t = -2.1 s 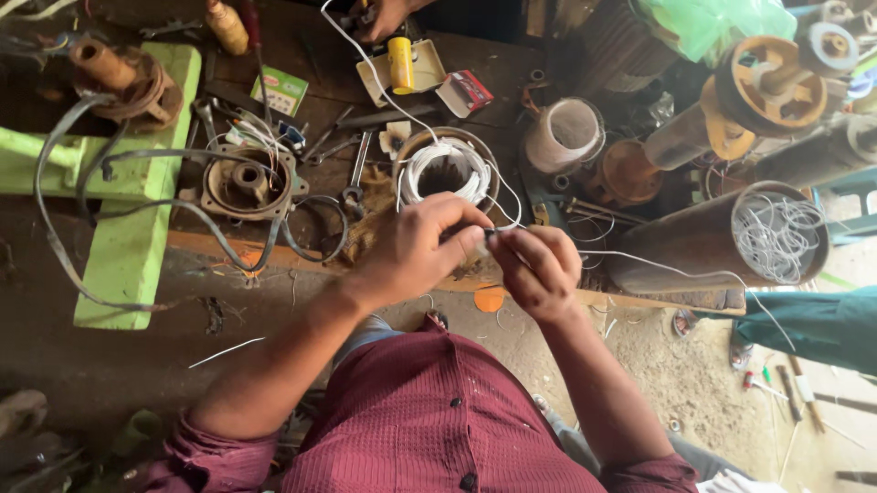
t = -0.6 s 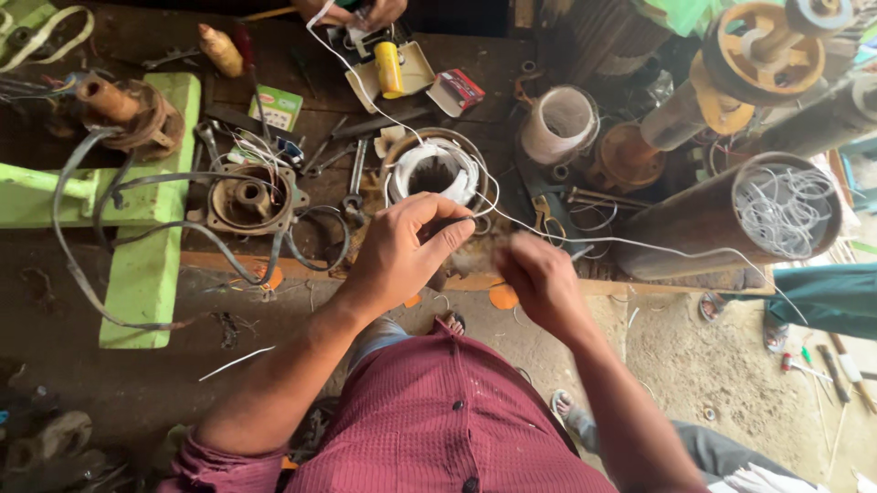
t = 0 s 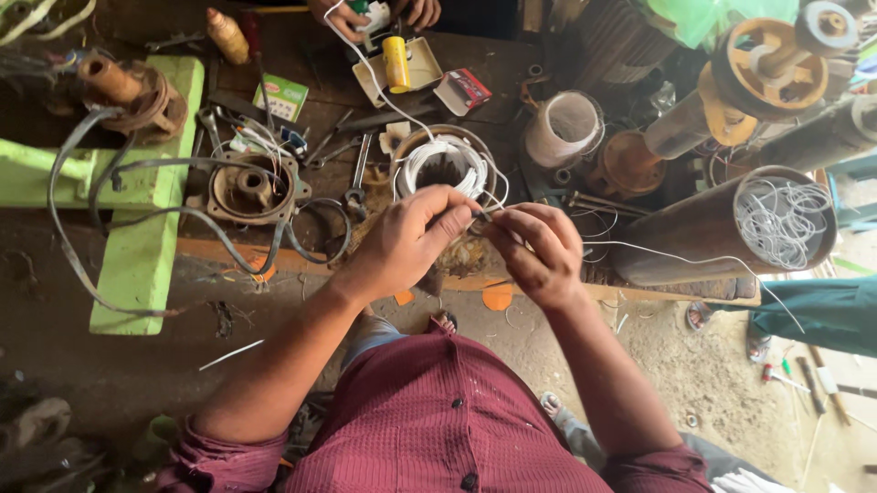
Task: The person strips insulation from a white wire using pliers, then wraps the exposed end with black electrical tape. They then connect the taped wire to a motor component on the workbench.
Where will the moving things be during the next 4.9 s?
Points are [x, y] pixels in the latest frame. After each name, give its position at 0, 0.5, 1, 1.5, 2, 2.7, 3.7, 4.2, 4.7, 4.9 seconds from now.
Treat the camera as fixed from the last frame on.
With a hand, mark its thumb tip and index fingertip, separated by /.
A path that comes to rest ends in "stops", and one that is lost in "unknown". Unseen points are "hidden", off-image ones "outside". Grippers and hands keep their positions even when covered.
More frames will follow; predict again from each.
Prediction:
white motor lead wire with taped joint: [484, 215] [475, 214] [482, 214] [479, 202] [482, 203] [481, 210] [473, 209] [483, 204] [513, 195] [513, 195]
roll of black electrical tape: hidden hidden [529, 240] [529, 240] [529, 240] [529, 240] [529, 240] [529, 240] [521, 271] [518, 281]
left hand: [466, 209]/[471, 205] [477, 210]/[474, 209] [484, 236]/[489, 211] [472, 213]/[484, 211] [481, 237]/[490, 213] [488, 228]/[485, 209] [464, 231]/[459, 221] [473, 231]/[476, 216] [472, 251]/[458, 221] [494, 291]/[491, 256]
right hand: [491, 232]/[485, 221] [495, 227]/[488, 218] [501, 197]/[495, 191] [487, 218]/[483, 205] [500, 202]/[500, 191] [508, 210]/[506, 198] [515, 195]/[515, 186] [555, 204]/[561, 205] [504, 254]/[507, 238] [527, 299]/[521, 293]

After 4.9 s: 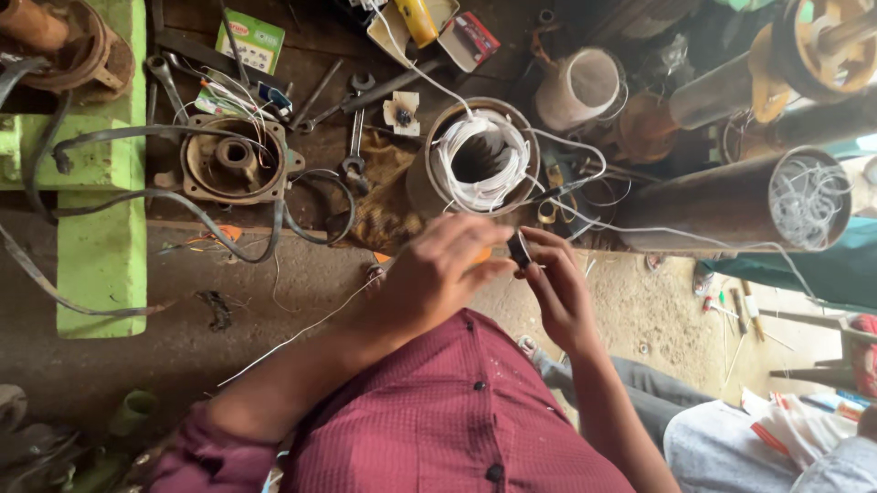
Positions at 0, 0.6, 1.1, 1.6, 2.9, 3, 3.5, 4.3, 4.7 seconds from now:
white motor lead wire with taped joint: [562, 189] [562, 189] [559, 196] [541, 201] [535, 196] [537, 195] [509, 207] [488, 187] [473, 204]
roll of black electrical tape: [519, 249] [551, 266] [563, 214] [562, 177] [560, 162] [547, 157] [530, 179] [479, 159] [486, 158]
left hand: [509, 269]/[505, 232] [531, 246]/[525, 234] [536, 209]/[548, 172] [542, 210]/[535, 197] [553, 202]/[534, 190] [552, 191]/[527, 185] [525, 214]/[506, 192] [480, 156]/[456, 170] [484, 198]/[471, 168]
right hand: [531, 268]/[524, 261] [550, 283]/[553, 279] [555, 233]/[562, 223] [565, 225]/[582, 187] [575, 223]/[592, 220] [553, 221]/[570, 219] [560, 220]/[576, 206] [501, 201]/[515, 186] [533, 202]/[546, 179]

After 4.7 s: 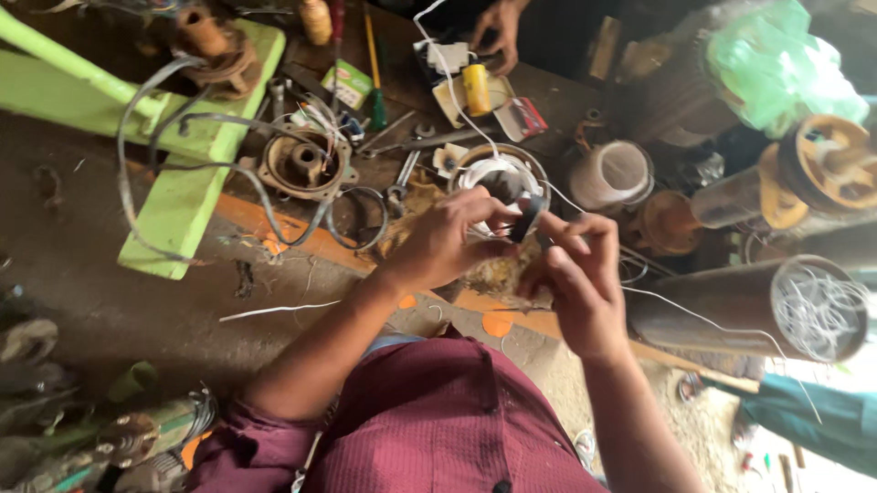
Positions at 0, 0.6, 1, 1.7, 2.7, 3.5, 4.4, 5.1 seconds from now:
white motor lead wire with taped joint: [504, 238] [525, 238] [524, 242] [523, 242] [524, 235] [512, 229] [521, 231] [524, 226]
roll of black electrical tape: [528, 219] [514, 224] [529, 218] [529, 251] [520, 216] [508, 207] [535, 211] [549, 207]
left hand: [518, 250]/[512, 224] [530, 228]/[493, 238] [526, 260]/[508, 243] [522, 247]/[510, 239] [520, 227]/[500, 235] [514, 221]/[487, 230] [519, 244]/[503, 229] [530, 237]/[519, 223]
right hand: [561, 264]/[577, 247] [532, 261]/[541, 245] [567, 271]/[581, 254] [533, 266]/[552, 256] [526, 276]/[542, 270] [517, 270]/[528, 256] [586, 250]/[590, 237] [574, 240]/[581, 222]

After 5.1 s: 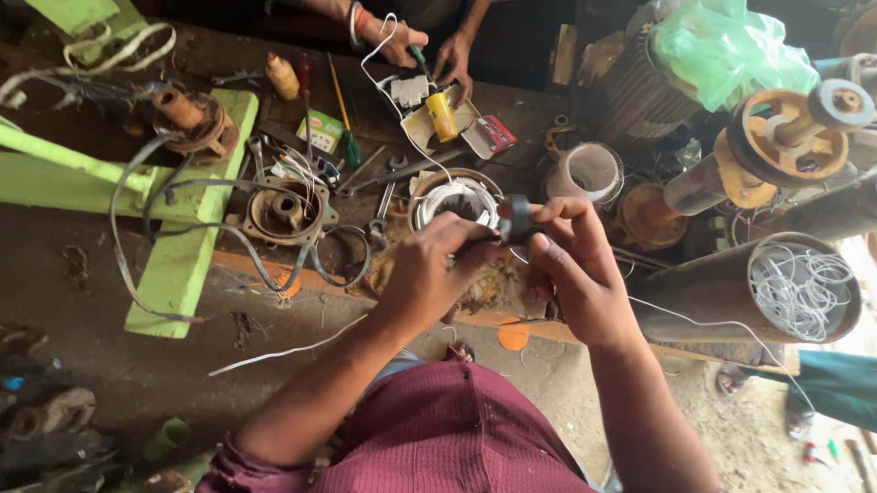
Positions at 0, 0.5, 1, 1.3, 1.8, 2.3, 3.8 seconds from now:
white motor lead wire with taped joint: [491, 241] [483, 243] [482, 255] [498, 248] [503, 237] [501, 240] [537, 270]
roll of black electrical tape: [514, 219] [502, 255] [482, 233] [498, 263] [524, 290] [550, 285] [536, 244]
left hand: [497, 251]/[487, 239] [484, 244]/[469, 242] [483, 240]/[468, 249] [501, 243]/[483, 243] [524, 230]/[498, 242] [499, 265]/[495, 240] [537, 272]/[523, 262]
right hand: [542, 247]/[547, 229] [519, 268]/[535, 264] [493, 271]/[495, 252] [496, 279]/[507, 255] [556, 312]/[520, 287] [588, 260]/[561, 261] [552, 279]/[570, 255]

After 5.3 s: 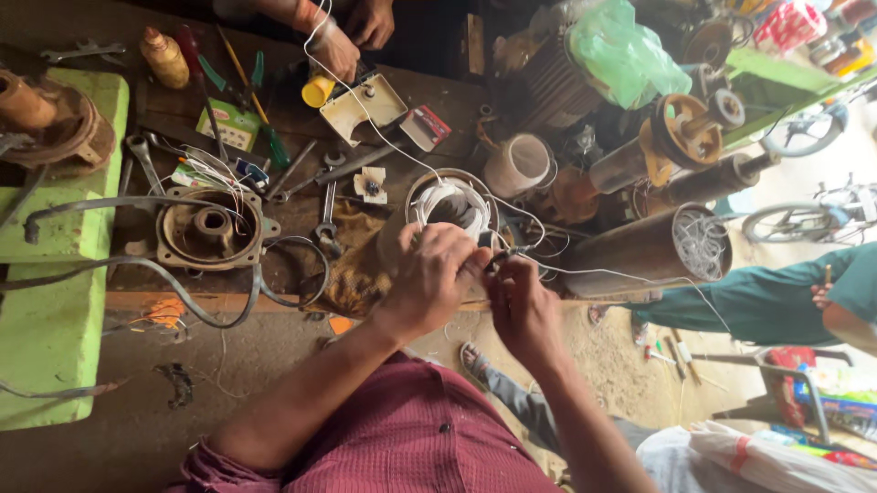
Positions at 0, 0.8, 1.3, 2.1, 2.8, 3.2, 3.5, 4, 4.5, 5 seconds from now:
white motor lead wire with taped joint: [489, 256] [484, 254] [482, 253] [462, 248] [430, 250] [430, 246] [424, 243] [430, 243] [427, 241] [421, 243]
roll of black electrical tape: [493, 251] [511, 281] [491, 264] [475, 264] [457, 261] [423, 228] [442, 222] [443, 246] [424, 217] [425, 250]
left hand: [490, 253]/[479, 245] [489, 273]/[488, 252] [487, 246]/[464, 267] [470, 261]/[452, 263] [434, 248]/[418, 248] [431, 229]/[407, 245] [429, 256]/[416, 239] [437, 244]/[416, 243] [429, 234]/[404, 254] [420, 231]/[405, 239]
right hand: [493, 281]/[504, 268] [542, 266]/[555, 269] [479, 279]/[495, 275] [500, 268]/[513, 254] [465, 261]/[483, 243] [447, 266]/[456, 250] [487, 232]/[488, 224] [453, 258]/[462, 244] [446, 262]/[456, 251] [428, 268]/[448, 264]

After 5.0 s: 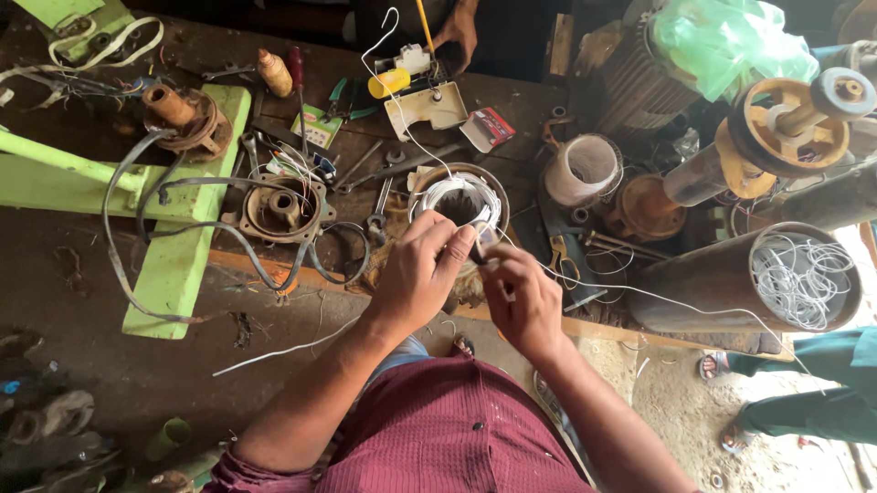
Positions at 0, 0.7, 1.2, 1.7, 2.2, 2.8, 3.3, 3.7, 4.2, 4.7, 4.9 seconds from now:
white motor lead wire with taped joint: [473, 242] [474, 236] [479, 249] [485, 251] [496, 251] [488, 240] [511, 287] [539, 298] [586, 245] [565, 233] [563, 231]
roll of black electrical tape: [481, 251] [495, 239] [506, 240] [479, 228] [504, 267] [528, 304] hidden hidden hidden hidden hidden
left hand: [470, 230]/[460, 238] [474, 235]/[459, 233] [483, 250]/[474, 247] [492, 236]/[464, 250] [498, 247]/[489, 237] [494, 240]/[483, 233] [485, 303]/[494, 282] [568, 273]/[592, 277] [583, 195]/[578, 184] [532, 220]/[542, 201] [530, 236]/[537, 194]
right hand: [482, 270]/[502, 267] [491, 255]/[513, 245] [500, 256]/[514, 233] [484, 263]/[477, 237] [491, 270]/[491, 263] [518, 316]/[508, 295] [515, 310]/[511, 303] [494, 317]/[496, 307] [568, 282]/[587, 258] [555, 291]/[580, 254] [564, 290]/[578, 249]

